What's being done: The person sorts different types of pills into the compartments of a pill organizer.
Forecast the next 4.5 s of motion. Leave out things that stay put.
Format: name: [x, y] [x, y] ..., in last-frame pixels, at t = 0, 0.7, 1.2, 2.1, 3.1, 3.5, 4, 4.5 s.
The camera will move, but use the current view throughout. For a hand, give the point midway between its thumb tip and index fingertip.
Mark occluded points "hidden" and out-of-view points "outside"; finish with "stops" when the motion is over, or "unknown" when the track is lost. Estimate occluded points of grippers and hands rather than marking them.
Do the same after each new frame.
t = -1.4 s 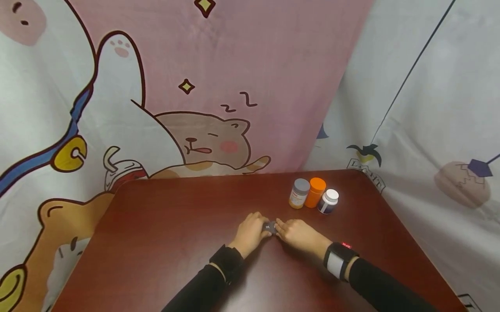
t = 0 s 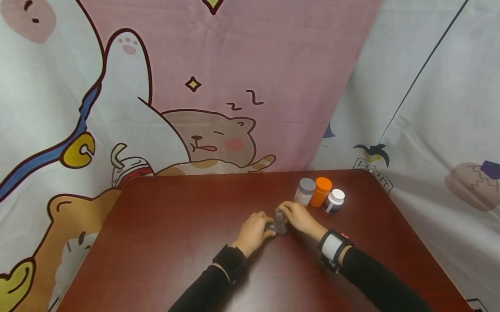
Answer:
gray pill bottle with white label: [302, 197] [302, 197] [302, 197] [305, 213] [298, 269] [279, 275] [276, 267] [276, 266]
gray bottle cap with orange inside: [307, 185] [305, 185] [304, 186] [308, 200] [303, 259] [287, 267] [284, 259] [283, 259]
left hand: [274, 231] [274, 231] [272, 230] [280, 224] [290, 277] [288, 273] [285, 269] [285, 270]
right hand: [278, 210] [290, 193] [302, 189] [304, 200] [298, 261] [279, 271] [277, 262] [280, 261]

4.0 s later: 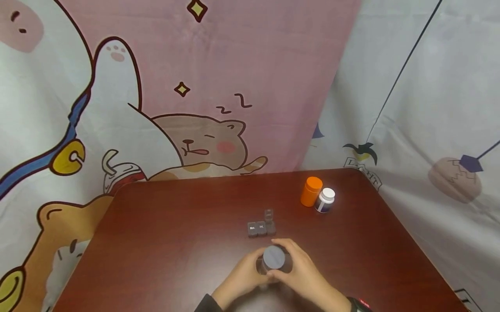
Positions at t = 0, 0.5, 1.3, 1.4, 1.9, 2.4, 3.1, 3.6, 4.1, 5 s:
right hand: [267, 261] [270, 259] [271, 264] [269, 266] [270, 264] [268, 265] [270, 264] [258, 263] [271, 270] [259, 268]

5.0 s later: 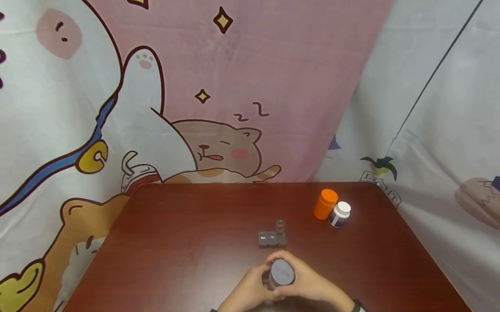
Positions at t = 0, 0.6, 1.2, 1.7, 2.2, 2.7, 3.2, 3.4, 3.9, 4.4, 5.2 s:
gray bottle cap with orange inside: [282, 272] [282, 272] [282, 272] [282, 272] [282, 271] [283, 272] [308, 256] [317, 251] [334, 258] [342, 265] [342, 266]
right hand: [271, 279] [280, 278] [274, 275] [281, 278] [275, 273] [279, 271] [304, 255] [314, 251] [333, 259] [341, 268] [317, 265]

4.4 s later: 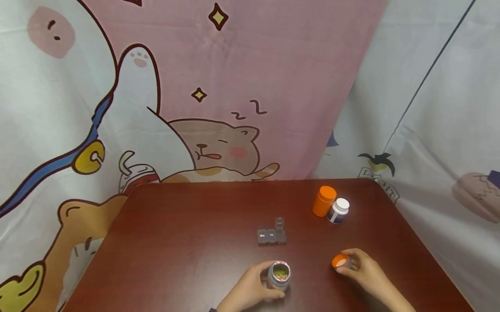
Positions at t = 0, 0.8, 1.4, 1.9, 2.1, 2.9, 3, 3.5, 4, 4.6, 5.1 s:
gray pill bottle with white label: [279, 276] [279, 276] [280, 276] [284, 263] [293, 243] [295, 228] [295, 230] [296, 230] [293, 230] stops
small yellow pills: [281, 274] [280, 273] [281, 273] [282, 262] hidden hidden hidden hidden hidden [279, 237] [279, 234]
left hand: [283, 283] [281, 281] [263, 238] [269, 239] stops
right hand: [340, 264] [316, 262] [278, 281] [278, 266] [287, 245] [295, 232] stops

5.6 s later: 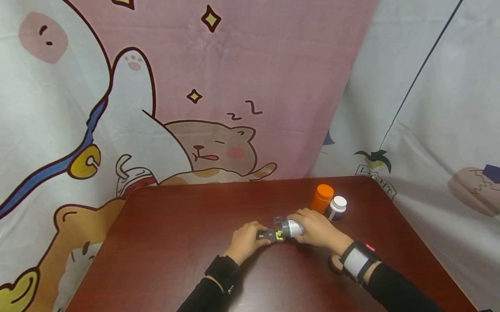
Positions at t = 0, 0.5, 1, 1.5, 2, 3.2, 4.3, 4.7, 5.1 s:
gray pill bottle with white label: [293, 228] [296, 229] [302, 235] [299, 261] [291, 278] [274, 294] stops
gray bottle cap with orange inside: [337, 263] [337, 263] [337, 263] [337, 263] [337, 263] [337, 263] [337, 263] [321, 255] [306, 248]
left hand: [268, 239] [268, 239] [268, 239] [268, 239] [268, 239] [268, 239] [266, 289] [281, 298] [284, 299]
right hand: [291, 232] [292, 232] [299, 239] [297, 263] [287, 282] [292, 275] [328, 263] [322, 253] [299, 252]

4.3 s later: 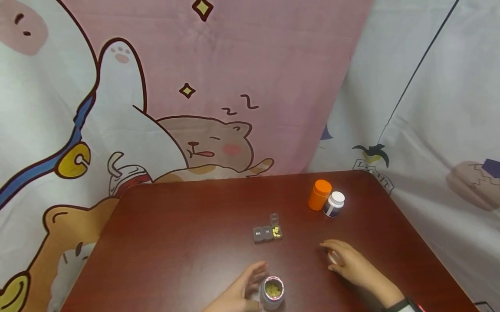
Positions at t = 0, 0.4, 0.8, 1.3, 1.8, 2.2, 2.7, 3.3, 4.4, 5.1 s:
gray pill bottle with white label: [272, 293] [272, 292] [273, 290] [268, 292] [270, 295] [268, 292] [269, 291] [268, 260] stops
gray bottle cap with orange inside: [334, 257] [319, 252] [304, 246] [272, 280] [276, 286] [274, 282] [275, 282] [272, 253] [272, 247] [272, 248]
left hand: [264, 288] [279, 297] [282, 297] [283, 296] [283, 296] [281, 294] [282, 296] [280, 263] [277, 257] [276, 258]
right hand: [326, 259] [320, 250] [297, 250] [279, 296] [274, 296] [270, 287] [268, 283] [274, 253] [269, 249] [274, 246]

